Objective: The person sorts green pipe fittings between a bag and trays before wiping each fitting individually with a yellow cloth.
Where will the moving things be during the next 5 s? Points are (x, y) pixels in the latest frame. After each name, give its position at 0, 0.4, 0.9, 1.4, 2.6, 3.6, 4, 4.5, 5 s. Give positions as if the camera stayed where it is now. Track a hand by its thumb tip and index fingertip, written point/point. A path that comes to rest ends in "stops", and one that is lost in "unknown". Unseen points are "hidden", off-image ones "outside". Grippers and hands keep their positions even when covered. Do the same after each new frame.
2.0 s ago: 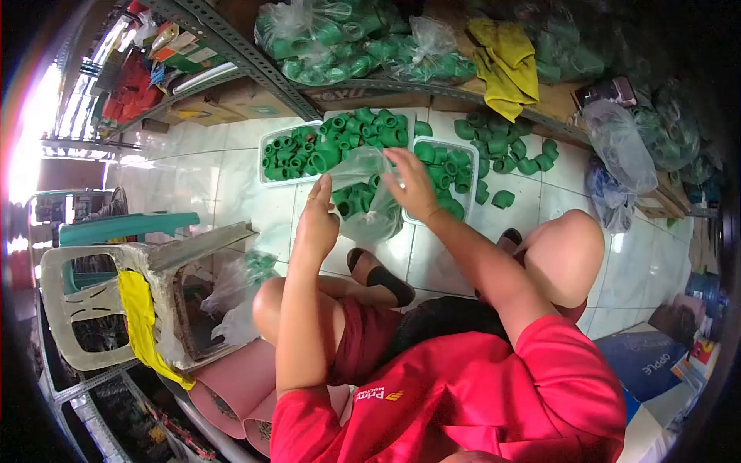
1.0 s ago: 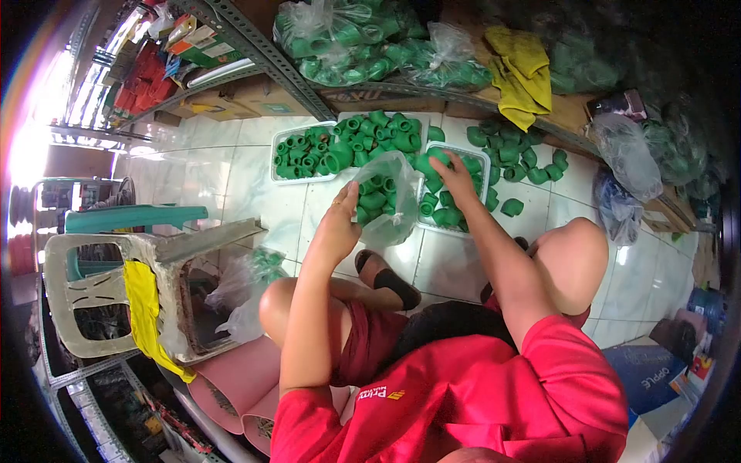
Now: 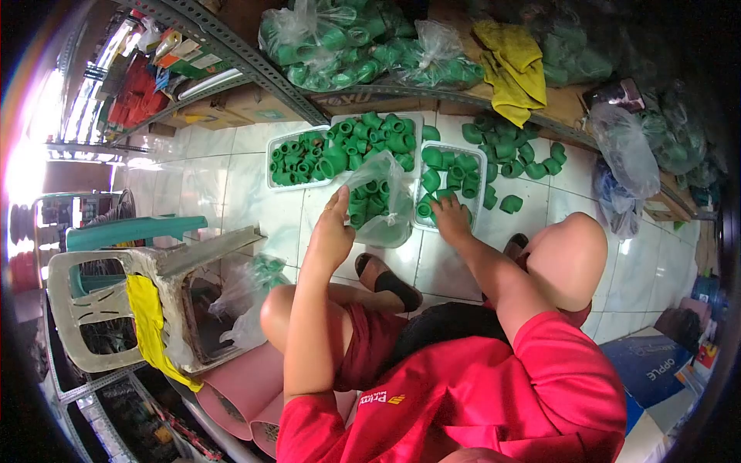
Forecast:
clear plastic bag of green fittings: (377, 201) (377, 200) (377, 211) (377, 200) (383, 190) (381, 191) (378, 195) (385, 189) (383, 189)
handful of green pipe fittings: (431, 206) (433, 208) (382, 171) hidden hidden hidden hidden hidden hidden
green elbow pipe fitting: hidden hidden hidden hidden hidden (443, 145) (403, 157) hidden hidden
right hand: (441, 216)/(430, 204) (432, 229)/(423, 213) (384, 190)/(377, 177) (424, 156)/(424, 143) (425, 189)/(433, 165) (431, 155)/(437, 143) (405, 154)/(405, 137) (426, 212)/(424, 183) (433, 223)/(426, 192)

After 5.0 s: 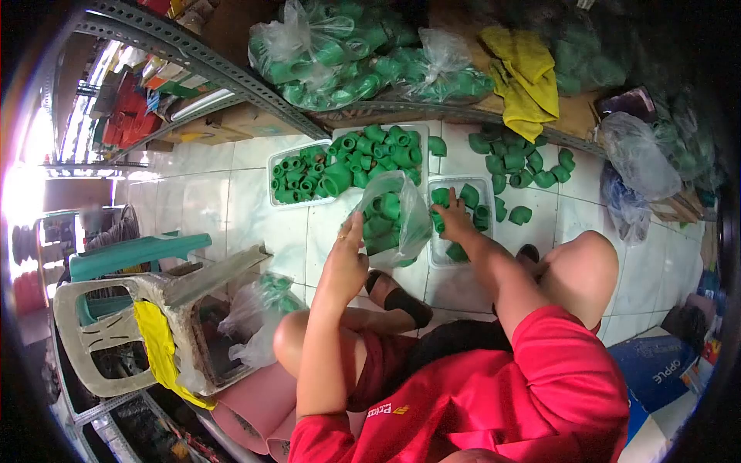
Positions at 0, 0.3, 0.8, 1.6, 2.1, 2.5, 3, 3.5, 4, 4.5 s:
clear plastic bag of green fittings: (391, 219) (390, 222) (393, 240) (392, 221) (392, 219) (392, 219) (392, 221) (391, 223) (392, 227) (387, 249)
handful of green pipe fittings: hidden hidden hidden (456, 212) (446, 219) (446, 222) (444, 225) (443, 227) (452, 220) (378, 219)
handful of green pipe fittings: (443, 208) (449, 205) (380, 231) hidden hidden hidden hidden hidden hidden hidden
left hand: (359, 259)/(357, 211) (358, 257)/(356, 211) (355, 254)/(350, 211) (358, 255)/(358, 209) (361, 259)/(361, 211) (360, 258)/(360, 210) (360, 260)/(359, 213) (357, 258)/(355, 213) (354, 253)/(352, 213) (347, 248)/(337, 212)
right hand: (442, 238)/(434, 207) (440, 210)/(444, 187) (370, 221)/(366, 205) (456, 242)/(457, 203) (439, 243)/(444, 206) (444, 242)/(448, 208) (439, 236)/(448, 208) (442, 242)/(438, 220) (453, 215)/(449, 206) (379, 211)/(369, 213)

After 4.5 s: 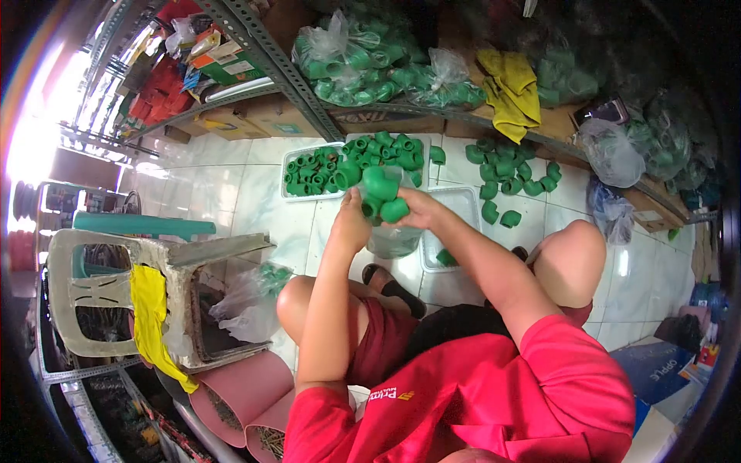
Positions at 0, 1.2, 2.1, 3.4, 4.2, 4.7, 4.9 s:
clear plastic bag of green fittings: (391, 222) (390, 212) (382, 216) (339, 209) stops
yellow wiping cloth: (509, 91) (509, 91) (509, 91) (509, 91) (509, 91) (565, 127) (533, 209)
green elbow pipe fitting: (447, 257) (447, 223) hidden hidden hidden hidden hidden
left hand: (357, 216)/(351, 185) (360, 222)/(359, 188) (342, 205)/(343, 197) (291, 204)/(262, 204) (450, 130)/(442, 116) (427, 100)/(426, 95) (490, 159)/(477, 127)
right hand: (387, 188)/(377, 192) (441, 230)/(451, 222) (407, 214)/(403, 215) (440, 198)/(439, 188) (510, 88)/(512, 84) (609, 29)/outside (548, 122)/(528, 115)

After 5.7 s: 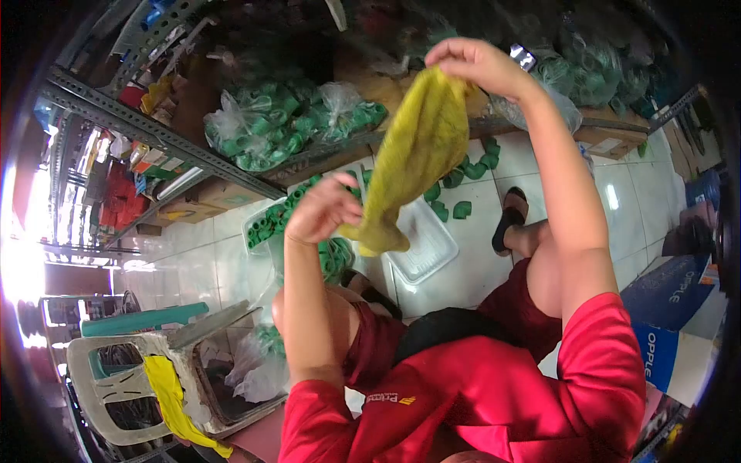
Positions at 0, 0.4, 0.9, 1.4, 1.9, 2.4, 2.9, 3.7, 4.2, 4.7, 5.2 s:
yellow wiping cloth: (417, 156) (390, 224) (370, 189) (338, 210) (368, 218) (370, 218) (352, 194) (364, 217) (372, 204) (371, 203) (371, 211)
green elbow pipe fitting: (462, 210) (462, 210) (462, 210) (462, 210) (378, 162) (346, 195) (309, 182) (340, 177) (355, 174) (380, 155) (372, 158)
left hand: (340, 191)/(355, 188) (381, 199)/(402, 201) (361, 179)/(380, 171) (367, 192)/(365, 179) (372, 183)/(373, 171) (372, 194)/(366, 183) (300, 175)/(323, 161) (389, 197)/(379, 171) (363, 182)/(351, 170) (374, 183)/(387, 156) (384, 175)/(388, 163)
right hand: (443, 70)/(429, 65) (446, 185)/(444, 182) (468, 208)/(464, 194) (465, 206)/(472, 191) (388, 169)/(374, 143) (401, 205)/(395, 206) (417, 98)/(399, 96) (365, 190)/(355, 168) (396, 126)/(374, 130) (391, 141)/(384, 134) (376, 165)/(374, 148)

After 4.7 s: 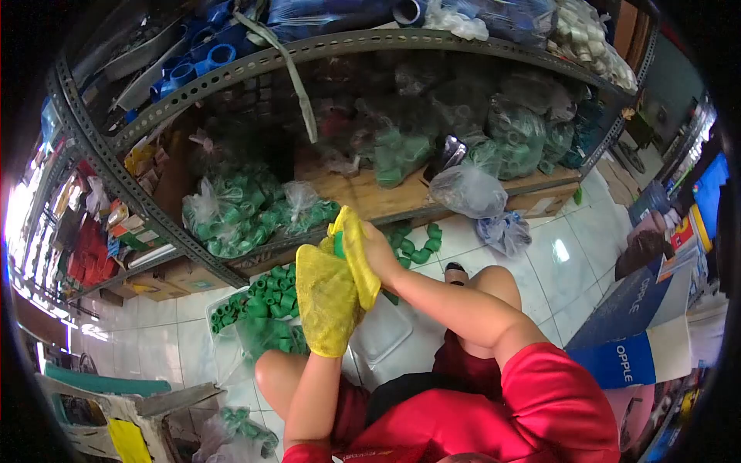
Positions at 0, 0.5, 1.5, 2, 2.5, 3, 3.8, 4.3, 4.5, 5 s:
yellow wiping cloth: (333, 284) (334, 292) (322, 306) (318, 301) (334, 301) (322, 294) (336, 293) (330, 305) (332, 296) (335, 301)
green elbow pipe fitting: (340, 244) (333, 247) (321, 252) (319, 276) (324, 251) (313, 264) (327, 260) (333, 259) (336, 258) hidden
left hand: (337, 265)/(346, 245) (343, 261)/(346, 252) (313, 269)/(309, 254) (299, 270)/(316, 258) (310, 252)/(339, 247) (283, 254)/(312, 247) (337, 266)/(330, 254) (308, 272)/(322, 263) (350, 281)/(338, 268) (351, 277)/(335, 260)
right hand: (347, 234)/(341, 228) (336, 254)/(334, 240) (326, 270)/(330, 241) (324, 285)/(324, 263) (354, 232)/(343, 238) (366, 232)/(344, 245) (339, 254)/(337, 245) (329, 278)/(322, 261) (340, 242)/(337, 249) (330, 260)/(332, 257)

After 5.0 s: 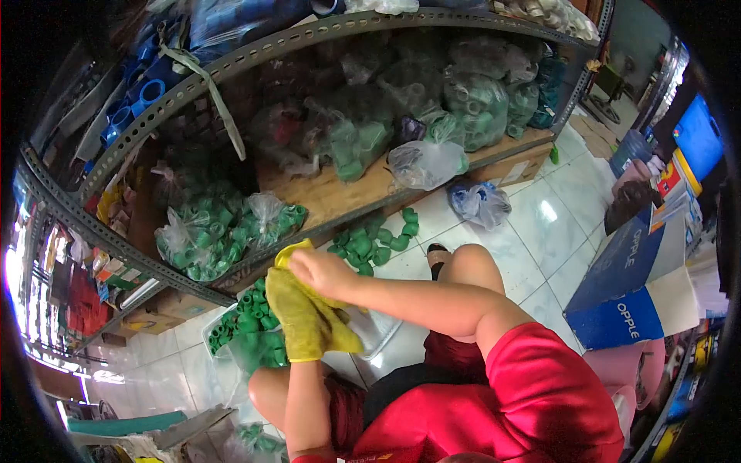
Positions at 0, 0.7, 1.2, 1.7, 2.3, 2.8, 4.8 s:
yellow wiping cloth: (308, 308) (309, 302) (308, 307) (312, 297) (302, 315) (293, 307) (304, 319)
green elbow pipe fitting: hidden hidden hidden (315, 260) (299, 279) stops
left hand: (321, 281)/(301, 267) (319, 281)/(309, 268) (291, 281)/(299, 270) (315, 279)/(302, 261) (315, 281)/(301, 273) (307, 285)/(293, 266) (294, 289)/(298, 276)
right hand: (295, 268)/(297, 264) (303, 266)/(300, 255) (299, 274)/(296, 260) (313, 237)/(310, 241) (309, 283)/(288, 270) (304, 294)/(282, 249) (300, 283)/(287, 264)

